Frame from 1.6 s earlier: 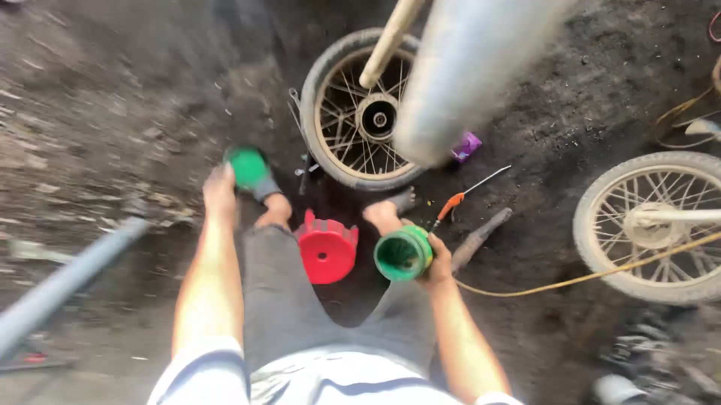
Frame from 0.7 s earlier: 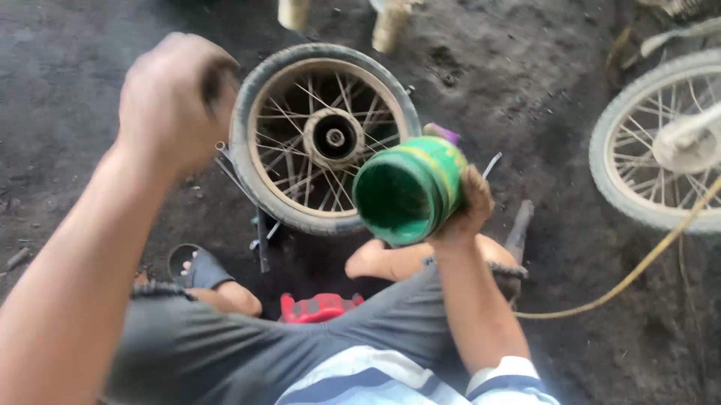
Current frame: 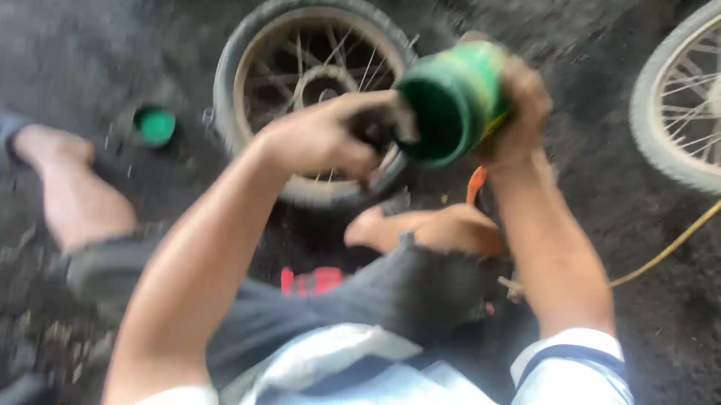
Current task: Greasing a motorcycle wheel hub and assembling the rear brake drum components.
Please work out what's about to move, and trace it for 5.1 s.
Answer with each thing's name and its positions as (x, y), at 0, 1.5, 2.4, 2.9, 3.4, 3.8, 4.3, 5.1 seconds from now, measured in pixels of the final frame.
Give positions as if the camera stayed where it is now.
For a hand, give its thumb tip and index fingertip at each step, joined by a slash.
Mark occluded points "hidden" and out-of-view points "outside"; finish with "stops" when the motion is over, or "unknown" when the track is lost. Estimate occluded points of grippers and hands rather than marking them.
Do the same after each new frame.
green grease jar: (453, 101) (104, 125) (158, 74) stops
left hand: (366, 169)/(404, 137) (121, 119)/(20, 98) (303, 134)/(304, 109) (303, 135)/(300, 109) (305, 139)/(310, 115) (281, 125)/(293, 97) (274, 133)/(283, 113) (283, 138)/(293, 116)
right hand: (512, 82)/(489, 57) (392, 150)/(392, 147) (362, 185)/(381, 178) stops

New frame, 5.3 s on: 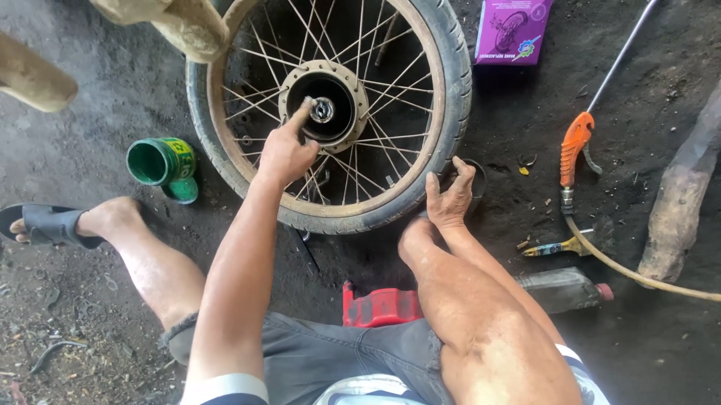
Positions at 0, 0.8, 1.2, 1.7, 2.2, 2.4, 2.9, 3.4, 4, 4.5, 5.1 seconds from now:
spoked motorcycle wheel with brake drum hub: (324, 104) (324, 104) (324, 104) (324, 104) (324, 104) (324, 104) (324, 104) (329, 105) (246, 239) (215, 297) (484, 183)
left hand: (313, 144)/(311, 101) (337, 155)/(307, 110) (355, 148)/(319, 107) (326, 151)/(322, 102) (330, 157)/(309, 118) (352, 147)/(313, 119) (343, 159)/(327, 117) (282, 199)/(263, 211) (213, 302)/(184, 282) outside/(220, 323) (346, 173)/(239, 163)
right hand: (427, 176)/(454, 158) (423, 175)/(452, 156) (424, 176)/(452, 157) (423, 173)/(451, 155) (423, 172)/(452, 154) (424, 172)/(452, 152) (429, 171)/(458, 151) (439, 117)/(473, 119) (432, 276)/(451, 246) (277, 376)/(107, 397) unknown

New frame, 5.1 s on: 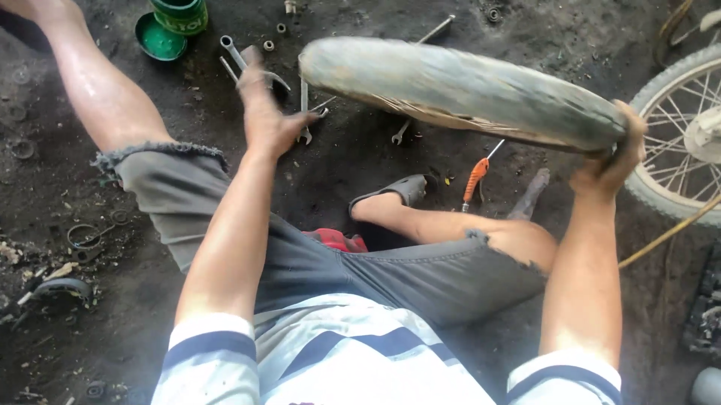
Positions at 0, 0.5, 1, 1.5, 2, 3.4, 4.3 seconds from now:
green jar lid: (160, 39) (160, 39) (160, 39) (160, 39) (160, 39) (160, 39) outside
spoked motorcycle wheel with brake drum hub: (464, 96) (393, 104) (314, 95) (348, 96) (336, 59) stops
green-handled screwdriver: hidden hidden (271, 170) (271, 170) (271, 170) (140, 228) (135, 44)
black-handled hammer: (274, 84) (274, 84) (274, 84) (274, 84) (223, 70) (165, 46) (165, 46)
left hand: (317, 117)/(253, 53) (260, 156)/(236, 73) (222, 71)/(215, 72) (189, 57)/(191, 66) (232, 146)/(232, 123) (117, 221)/(102, 216) (111, 12)/outside
right hand: (598, 146)/(612, 107) (557, 139)/(538, 116) (406, 65)/(413, 61) (426, 36)/(436, 35) (318, 163)/(316, 148) (593, 54)/(591, 60) (370, 129)/(363, 107)

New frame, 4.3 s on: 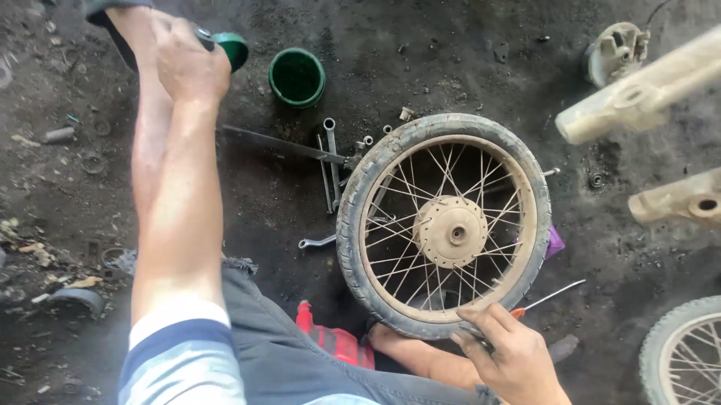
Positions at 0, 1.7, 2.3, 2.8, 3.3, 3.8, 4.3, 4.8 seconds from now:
green jar lid: (230, 51) (229, 142) stops
green-handled screwdriver: (203, 39) (401, 360) (450, 340) (298, 288) (327, 241) (332, 242) (359, 249) (327, 249)
left hand: (211, 47)/(182, 23) outside/(425, 380) outside/(503, 385) (289, 316)/(290, 289) (312, 265)/(326, 250) (308, 268)/(323, 246) (344, 275)/(347, 259) (288, 258)/(285, 245)
right hand: (460, 341)/(461, 314) (633, 399)/outside outside/(591, 395) (474, 292)/(466, 284) (341, 223)/(330, 228) (340, 224)/(330, 227) (347, 227)/(337, 234) (336, 235)/(332, 246)

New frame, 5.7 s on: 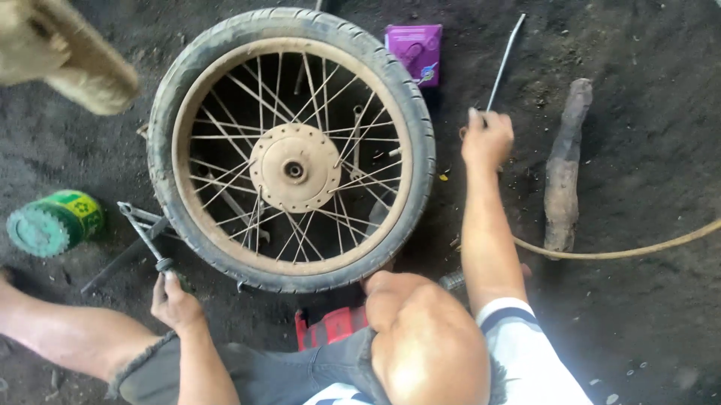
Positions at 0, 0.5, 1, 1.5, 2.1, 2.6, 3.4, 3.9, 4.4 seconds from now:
green grease jar: (55, 224) (55, 224) (55, 224) (55, 224) (157, 109) (407, 259) outside outside outside
green jar lid: (37, 231) (37, 231) (37, 231) (37, 231) (133, 133) (359, 259) (185, 200) stops
green-handled screwdriver: (153, 250) (221, 176) stops
purple parts box: (415, 54) outside (539, 99) (536, 150) (553, 166) stops
left hand: (169, 274)/(164, 267) (228, 235)/(203, 224) (240, 170)/(210, 150) (153, 135)/(117, 125) (106, 165)/(34, 152) (411, 269)/(368, 183) (221, 200)/(228, 193) (474, 259)/(475, 232) (362, 322)/(384, 268)
right hand: (470, 115)/(472, 119) (458, 64)/outside (526, 120)/(569, 84) (523, 173)/(543, 165) (418, 188)/(403, 133) (476, 222)/(440, 177) outside/(677, 240) outside/(626, 271) outside

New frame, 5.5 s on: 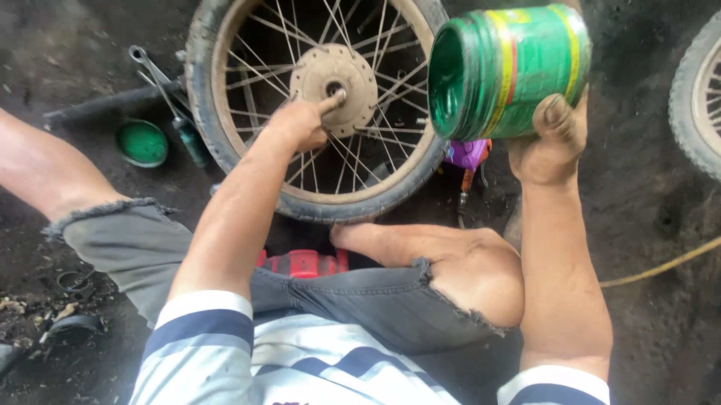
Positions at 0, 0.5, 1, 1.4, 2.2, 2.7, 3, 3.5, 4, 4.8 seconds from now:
green grease jar: (509, 73) (492, 79) (477, 71) (492, 80) (480, 110) (534, 58) (518, 60) (509, 52) (505, 53) (485, 55)
left hand: (308, 129)/(340, 95) (312, 132)/(334, 100) (314, 118)/(327, 91) (333, 126)/(343, 111) (417, 153)/(451, 133) (307, 138)/(327, 89) (325, 123)/(331, 82) (350, 123)/(329, 75) (345, 142)/(355, 88) (325, 124)/(333, 94)
right hand: (548, 108)/(553, 42) (506, 111)/(545, 11) (486, 105)/(528, 16) (540, 101)/(536, 56) (511, 132)/(507, 29) (582, 74)/(571, 69) (554, 78)/(557, 24) (539, 83)/outside (521, 79)/outside (501, 79)/outside

